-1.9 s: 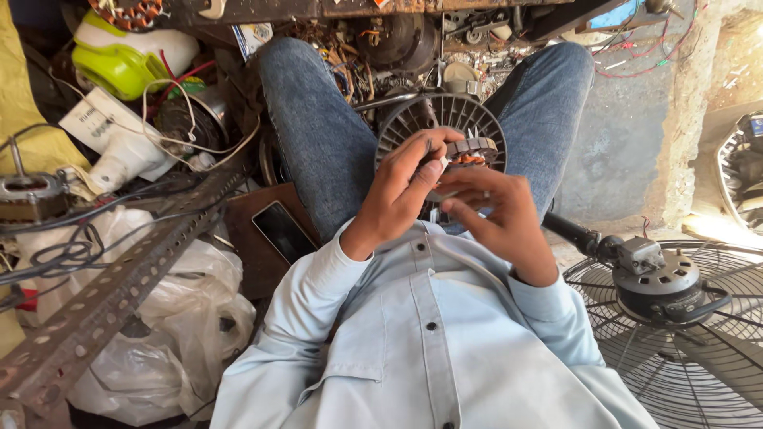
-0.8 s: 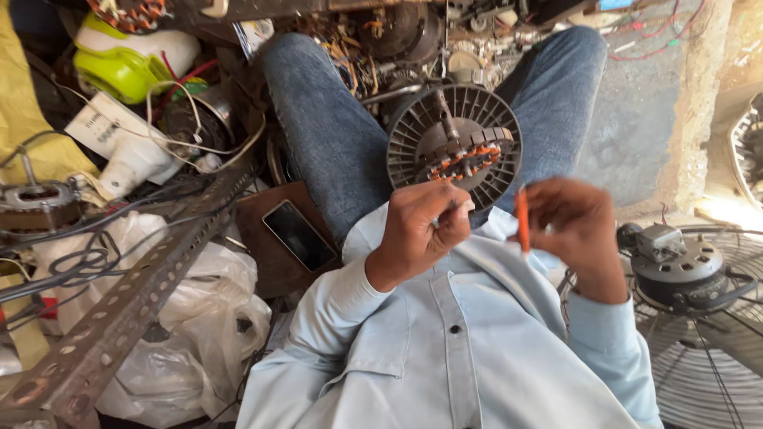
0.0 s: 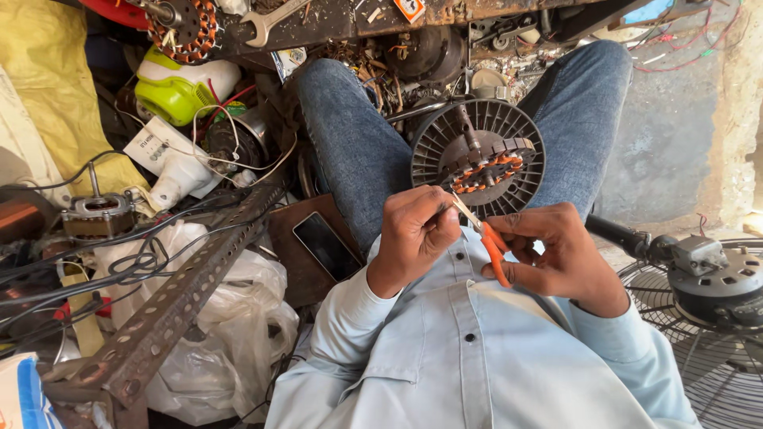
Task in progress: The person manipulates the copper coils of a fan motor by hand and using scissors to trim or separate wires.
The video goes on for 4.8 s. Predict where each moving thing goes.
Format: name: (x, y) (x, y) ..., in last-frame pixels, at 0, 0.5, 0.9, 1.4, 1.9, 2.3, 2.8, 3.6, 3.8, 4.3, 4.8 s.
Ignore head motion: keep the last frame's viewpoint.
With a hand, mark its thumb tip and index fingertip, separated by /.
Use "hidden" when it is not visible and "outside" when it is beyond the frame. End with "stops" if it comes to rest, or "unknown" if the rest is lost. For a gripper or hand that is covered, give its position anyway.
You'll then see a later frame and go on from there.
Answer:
copper-wound fan stator with shaft: (484, 167) (484, 167) (484, 167) (484, 167) (484, 167) (477, 155) (478, 162) (478, 162) (479, 163) (471, 169) (465, 172)
orange-handled scissors: (486, 237) (491, 235) (507, 221) (516, 190) (509, 180) stops
small white insulation paper piece: (453, 199) (453, 199) (460, 208) (464, 203) (493, 198) (491, 150) (491, 157) (478, 154) hidden hidden hidden
left hand: (459, 207)/(455, 209) (458, 205)/(454, 215) (458, 208)/(458, 220) (462, 199)/(457, 205) (489, 196)/(479, 200) (476, 141)/(466, 119) (470, 155)/(468, 140) (471, 156)/(466, 141) (469, 154)/(467, 138) (462, 160)/(455, 145) (454, 160)/(449, 149)
right hand: (497, 268)/(482, 226) (509, 262)/(491, 224) (517, 247)/(509, 222) (512, 202)/(522, 196) (489, 201)/(500, 191) (498, 152)/(502, 147) (507, 157)/(503, 150) (489, 157)/(487, 144) (487, 160)/(482, 144) (475, 158)/(489, 148) (469, 165)/(486, 164)

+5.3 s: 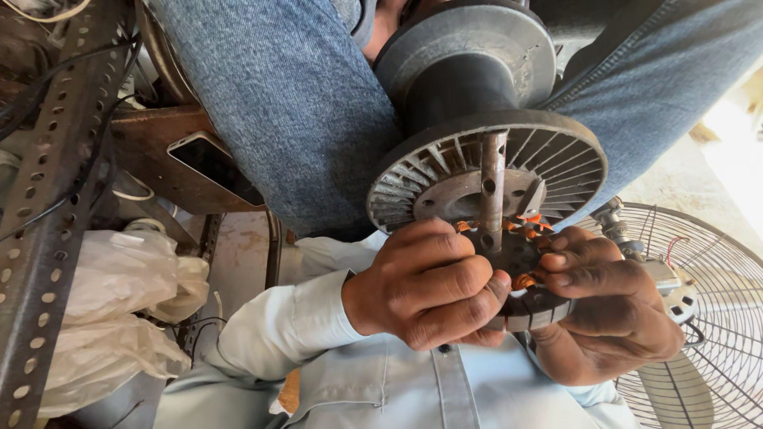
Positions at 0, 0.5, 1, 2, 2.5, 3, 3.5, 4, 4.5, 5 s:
copper-wound fan stator with shaft: (503, 272) (502, 268) (528, 296) (530, 213) (538, 239) (536, 254) (529, 337) (546, 248) stops
small white insulation paper piece: hidden hidden hidden hidden hidden hidden hidden hidden (455, 322) (488, 306)
left hand: (503, 317)/(496, 286) (502, 320)/(518, 293) outside/(572, 276) (509, 279)/(509, 270) (518, 288)/(521, 284) (532, 277)/(551, 270) (523, 308)/(529, 281) (423, 270)/(464, 217) (329, 266)/(361, 245) (456, 314)/(458, 292)
right hand: (532, 331)/(560, 324) (493, 308)/(519, 313) (650, 391)/(658, 349) (651, 317)/(652, 327) (585, 301)/(582, 307) (630, 309)/(635, 318) outside/(584, 377) (654, 367)/(660, 308) (472, 326)/(463, 318) (506, 311)/(501, 317)

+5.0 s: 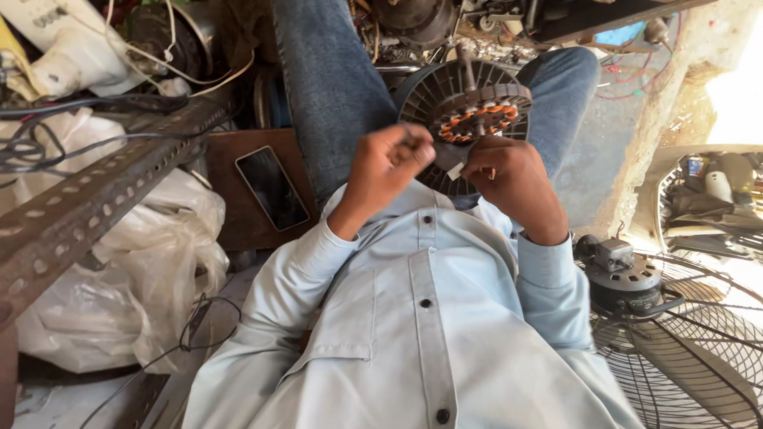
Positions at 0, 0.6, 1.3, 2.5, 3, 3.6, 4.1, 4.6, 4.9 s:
copper-wound fan stator with shaft: (479, 112) (479, 112) (479, 112) (477, 113) (467, 115) (463, 125) (467, 117) (480, 105) (485, 113)
blue-handled screwdriver: hidden hidden hidden hidden hidden hidden hidden (678, 88) (606, 187)
small white insulation paper piece: (455, 170) (461, 157) (469, 172) (481, 97) hidden hidden hidden hidden hidden
left hand: (430, 150)/(430, 142) (458, 156)/(454, 160) (469, 173)/(460, 177) (477, 106)/(456, 74) (475, 108)/(457, 65) (470, 120)/(442, 83) (457, 122)/(439, 82) (477, 102)/(483, 59) (479, 116)/(491, 63)
right hand: (470, 177)/(466, 174) (462, 165)/(463, 160) (472, 182)/(479, 161) (483, 102)/(493, 90) (472, 97)/(491, 81) (492, 109)/(490, 84) outside (692, 89)/(725, 83) (582, 176)/(597, 171)

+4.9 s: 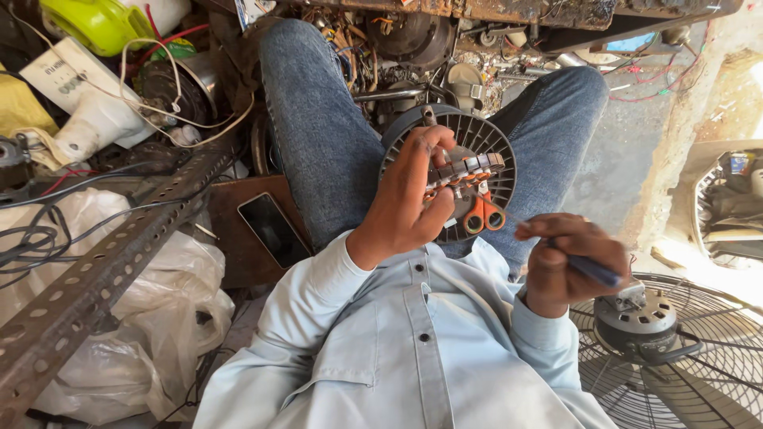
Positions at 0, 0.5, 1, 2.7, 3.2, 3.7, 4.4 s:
blue-handled screwdriver: (575, 260) (544, 250) (548, 244) hidden hidden hidden hidden
left hand: (443, 188)/(448, 141) (437, 187)/(447, 148) (437, 185)/(449, 152) (264, 93)/(245, 77) (302, 136)/(288, 107) (277, 162)/(294, 130) (318, 163)/(347, 132)
right hand: (549, 250)/(568, 240) (518, 232)/(537, 234) (518, 218)/(539, 226) outside (405, 198)/(395, 170) (141, 306)/(106, 302) (101, 341)/(60, 332)

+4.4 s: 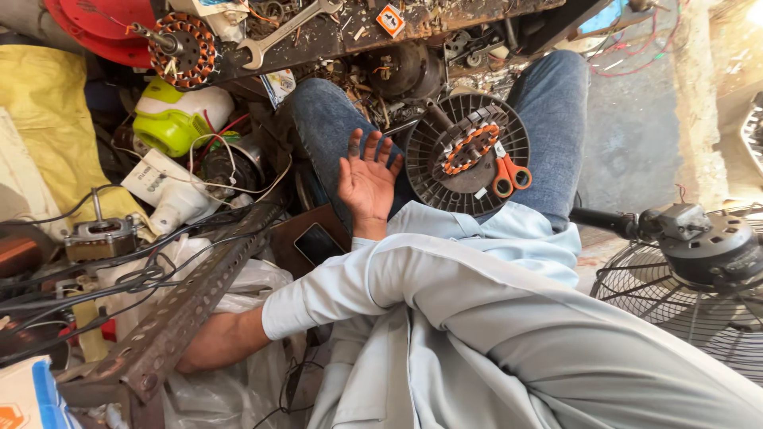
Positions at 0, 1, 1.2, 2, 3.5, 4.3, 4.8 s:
copper-wound fan stator with shaft: (469, 142) (469, 142) (469, 142) (469, 142) (469, 142) (451, 138) (449, 141)
small white insulation paper piece: hidden hidden hidden hidden (458, 174) (444, 148) hidden
left hand: (339, 158)/(357, 130) (364, 158)/(366, 136) (372, 157)/(370, 135) (397, 167)/(389, 157) (453, 168)/(452, 168) (424, 146)/(425, 116) (448, 147)/(428, 121)
right hand: (184, 358)/(151, 353) (477, 186)/(469, 173) (478, 187)/(474, 169) (489, 177)/(490, 166) (458, 174)/(462, 160) (448, 137)/(461, 136) (454, 136)/(458, 128)

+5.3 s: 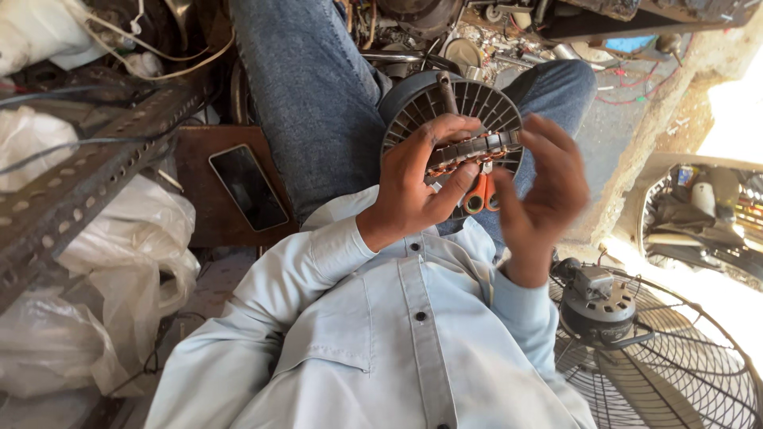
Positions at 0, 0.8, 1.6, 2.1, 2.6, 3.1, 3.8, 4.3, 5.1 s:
copper-wound fan stator with shaft: (471, 151) (472, 154) (469, 168) (469, 168) (469, 168) (469, 168) (449, 140) (436, 141) (450, 149)
small white insulation paper piece: hidden hidden (405, 188) (394, 177) (399, 188) (428, 203) (451, 156) hidden hidden
left hand: (472, 163)/(462, 120) (461, 161)/(444, 129) (396, 207)/(392, 199) (373, 173)/(370, 166) (380, 187)/(377, 189) (419, 204)/(415, 206) (433, 156)/(440, 102) (437, 149)/(426, 102) (433, 169)/(405, 110)
right hand: (496, 166)/(518, 146) (461, 206)/(467, 195) (427, 206)/(428, 199) (424, 205)/(426, 192) (420, 213)/(426, 216) (435, 227)/(442, 210) (434, 170)/(462, 151) (448, 141)/(481, 126) (430, 211)/(433, 196)

